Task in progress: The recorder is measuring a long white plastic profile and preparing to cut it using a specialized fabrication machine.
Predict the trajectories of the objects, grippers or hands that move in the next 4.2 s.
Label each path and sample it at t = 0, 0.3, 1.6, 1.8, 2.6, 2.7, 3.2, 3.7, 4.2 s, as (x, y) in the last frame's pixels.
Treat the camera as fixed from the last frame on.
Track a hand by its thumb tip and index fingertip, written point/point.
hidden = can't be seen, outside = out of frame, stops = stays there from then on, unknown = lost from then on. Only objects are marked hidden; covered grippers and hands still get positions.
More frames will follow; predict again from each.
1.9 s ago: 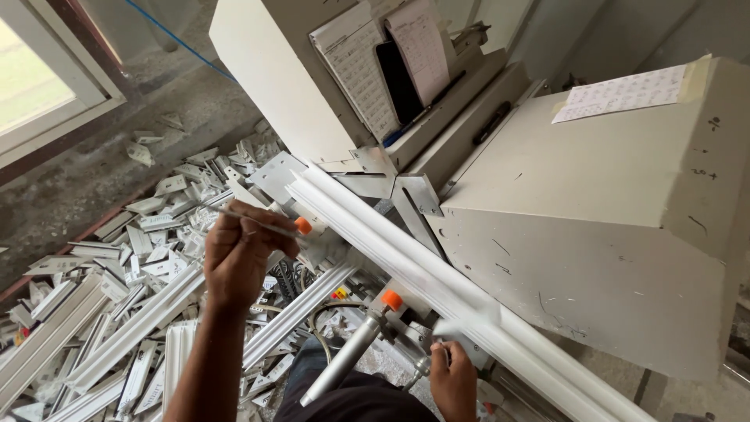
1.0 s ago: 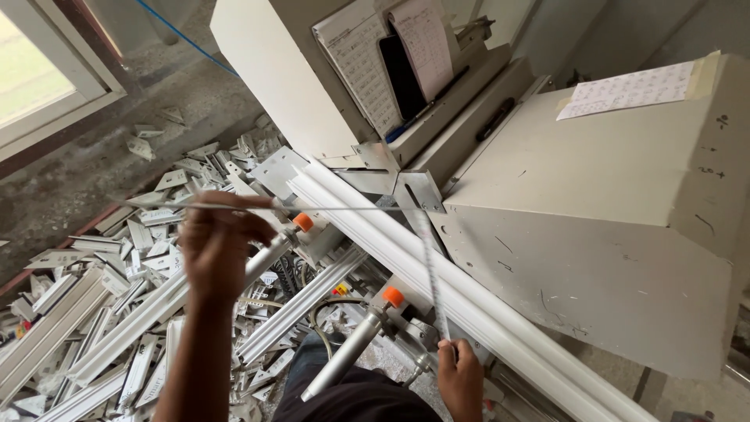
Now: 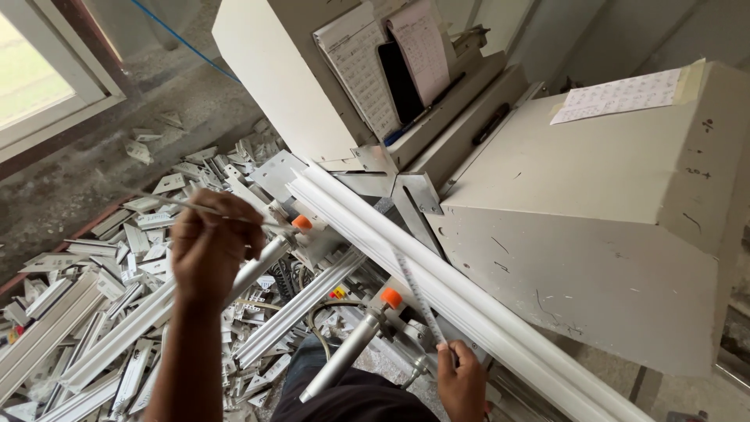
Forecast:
blue and white tape measure: (401, 260) (332, 247) (334, 241) (357, 239) (332, 243) (344, 244) (356, 245) (326, 257) (331, 258)
left hand: (209, 207)/(230, 220) (251, 211)/(263, 207) (232, 199)/(242, 191) (215, 197)/(237, 200) (203, 195)/(223, 189) (200, 195)/(223, 193) (187, 190)/(214, 198) stops
right hand: (442, 345)/(441, 351) (423, 345)/(423, 347) (429, 345)/(427, 348) (437, 345)/(434, 349) (426, 345)/(424, 347) (429, 345)/(426, 348) (437, 346)/(434, 348) stops

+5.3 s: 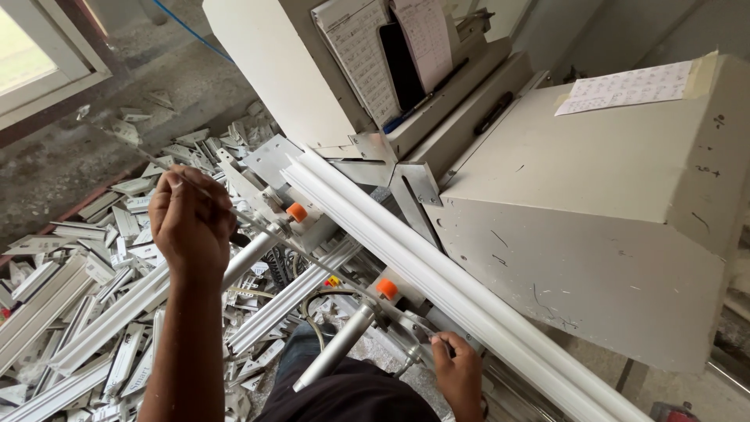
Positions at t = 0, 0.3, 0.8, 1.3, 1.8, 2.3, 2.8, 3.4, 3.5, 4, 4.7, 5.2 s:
blue and white tape measure: (314, 260) (335, 215) (341, 220) (358, 227) (337, 250) (320, 260) (324, 250) (318, 248) (349, 246) (348, 250) (317, 253) (343, 266)
left hand: (174, 174)/(204, 189) (200, 180)/(224, 187) (205, 183)/(230, 189) (210, 175)/(237, 182) (208, 178)/(236, 187) (205, 173)/(232, 192) (204, 179)/(233, 193) (199, 179)/(230, 185) (207, 179)/(237, 179) (210, 177)/(236, 179) (207, 178)/(233, 185) (293, 218)/(310, 226)

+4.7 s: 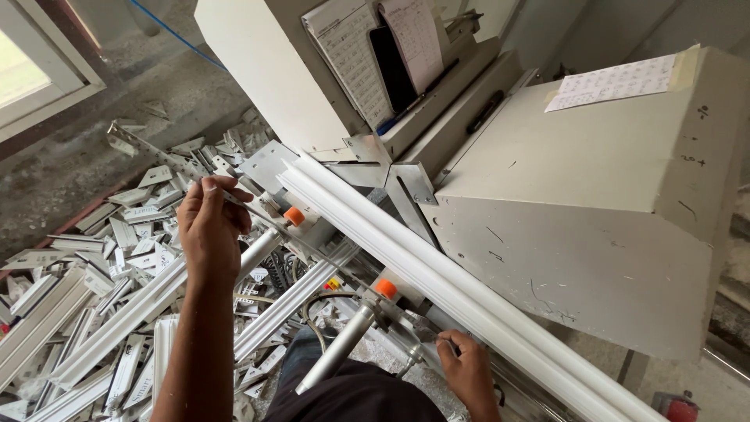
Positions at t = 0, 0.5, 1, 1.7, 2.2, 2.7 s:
blue and white tape measure: (316, 253) (343, 266) (412, 328) (496, 93) (482, 137) (482, 137)
left hand: (206, 179)/(232, 186) (292, 218)/(309, 226) (432, 347)/(414, 321) (496, 108)/(489, 72) (405, 248)/(405, 251) (317, 218)/(316, 223)
right hand: (441, 340)/(439, 340) (427, 336)/(427, 340) (451, 323)/(425, 310) (491, 342)/(458, 335) (549, 375)/(579, 372) (553, 404)/(612, 373)

